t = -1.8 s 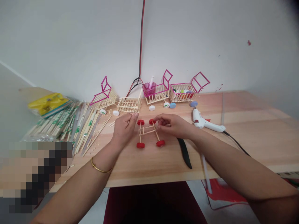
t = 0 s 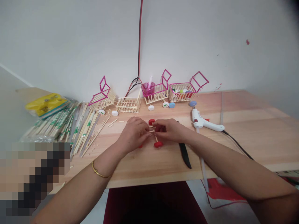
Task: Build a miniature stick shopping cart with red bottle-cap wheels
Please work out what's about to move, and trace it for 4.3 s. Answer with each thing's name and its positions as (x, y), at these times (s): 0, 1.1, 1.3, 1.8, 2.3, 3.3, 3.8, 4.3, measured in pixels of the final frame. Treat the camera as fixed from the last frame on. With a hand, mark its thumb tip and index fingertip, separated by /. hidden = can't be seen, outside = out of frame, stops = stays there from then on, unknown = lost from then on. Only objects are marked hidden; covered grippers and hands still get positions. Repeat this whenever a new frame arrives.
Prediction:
unpainted stick cart basket: (128, 105) (128, 105) (128, 105) (128, 105) (128, 105) (128, 105) (130, 105) (137, 107)
left hand: (152, 134)/(149, 132) (152, 132)/(152, 129) (152, 133)/(151, 130) (154, 134)/(151, 129) (153, 133)/(151, 129) (131, 115)/(129, 110) (126, 109)/(127, 111) (135, 116)/(136, 117)
right hand: (154, 134)/(152, 132) (156, 133)/(153, 131) (155, 133)/(153, 131) (154, 134)/(152, 131) (155, 134)/(152, 130) (159, 118)/(159, 119) (159, 120)/(159, 120) (156, 123)/(160, 98)

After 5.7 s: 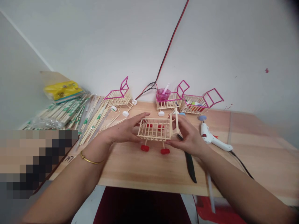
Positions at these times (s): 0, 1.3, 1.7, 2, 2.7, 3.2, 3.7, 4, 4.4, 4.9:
stick chassis with red bottle-cap wheels: (155, 143) (155, 143) (155, 143) (155, 143) (156, 136) (155, 138) stops
unpainted stick cart basket: (155, 129) (143, 104) (144, 108) stops
left hand: (142, 143)/(152, 115) (142, 116)/(131, 100) (134, 111)/(130, 106) (146, 122)/(141, 123) (152, 132)/(147, 133) (154, 134)/(147, 135) (158, 138)/(158, 138) (157, 139)/(158, 140) stops
right hand: (166, 141)/(168, 116) (173, 127)/(178, 108) (174, 123)/(174, 114) (169, 131)/(169, 132) (164, 141)/(163, 134) (163, 144)/(163, 138) (163, 143)/(163, 139) (165, 142)/(165, 140) (165, 142)/(162, 143) (164, 142)/(162, 142)

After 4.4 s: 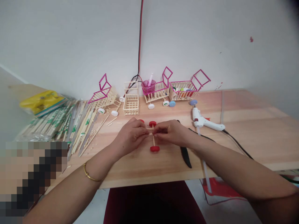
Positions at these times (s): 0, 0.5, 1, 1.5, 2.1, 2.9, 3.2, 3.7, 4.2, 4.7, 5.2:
unpainted stick cart basket: (131, 105) (131, 105) (131, 105) (131, 105) (131, 105) (128, 99) (134, 101) (140, 106) (157, 117) (145, 113) (142, 126)
left hand: (148, 134)/(150, 134) (148, 134)/(150, 134) (149, 134)/(150, 134) (127, 113)/(125, 111) (133, 113)/(135, 110) (133, 111)/(130, 112) (139, 119)/(134, 118) (143, 131)/(139, 129) (141, 150)/(143, 150) (134, 127)/(126, 100) (135, 142)/(135, 112)
right hand: (156, 135)/(153, 137) (155, 135)/(153, 136) (155, 135)/(153, 136) (156, 125)/(158, 128) (160, 118)/(160, 121) (163, 110)/(162, 114) (159, 114)/(158, 112) (164, 108)/(168, 117) (167, 138)/(156, 99) (151, 125)/(155, 101) (154, 140)/(152, 111)

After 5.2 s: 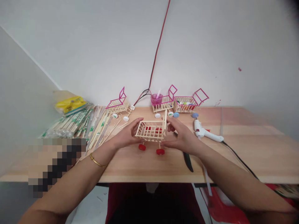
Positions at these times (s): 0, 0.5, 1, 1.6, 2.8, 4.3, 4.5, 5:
stick chassis with red bottle-cap wheels: (151, 143) (151, 143) (151, 143) (153, 137) (155, 137) (153, 140) stops
unpainted stick cart basket: (151, 130) (152, 131) (143, 118) (136, 116) (138, 117) (139, 117) (139, 114) (155, 129)
left hand: (145, 142)/(145, 118) (146, 141)/(145, 119) (139, 129)/(134, 113) (137, 126)/(129, 113) (147, 140)/(151, 133) (135, 126)/(129, 112) (136, 124)/(130, 110) (145, 139)/(144, 119)
right hand: (161, 142)/(160, 118) (162, 142)/(161, 120) (164, 132)/(169, 110) (162, 135)/(162, 133) (160, 142)/(157, 137) (163, 134)/(161, 127) (164, 129)/(163, 123) (165, 141)/(164, 113)

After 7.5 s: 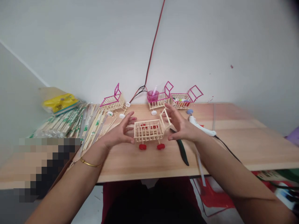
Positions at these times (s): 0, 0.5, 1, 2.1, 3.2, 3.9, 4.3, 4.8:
stick chassis with red bottle-cap wheels: (151, 141) (151, 141) (151, 141) (151, 141) (151, 134) stops
unpainted stick cart basket: (149, 131) (149, 131) (149, 131) (132, 113) stops
left hand: (135, 143)/(133, 111) (137, 147)/(135, 112) (139, 145)/(134, 110) (132, 122)/(125, 109) (145, 148)/(142, 148) (148, 152)/(147, 149) (147, 150)/(152, 150) (145, 139)/(147, 139)

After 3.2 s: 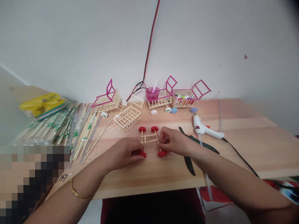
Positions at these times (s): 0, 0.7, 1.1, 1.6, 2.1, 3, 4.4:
left hand: (145, 158)/(141, 157) (148, 163)/(146, 158) (146, 161)/(153, 159) (144, 147)/(146, 147) (140, 143)/(146, 132) (143, 148)/(146, 136) (127, 130)/(117, 112)
right hand: (159, 146)/(163, 141) (161, 144)/(164, 139) (160, 143)/(167, 139) (162, 147)/(165, 141) (163, 151)/(164, 143) (163, 151)/(164, 143) (161, 143)/(164, 139)

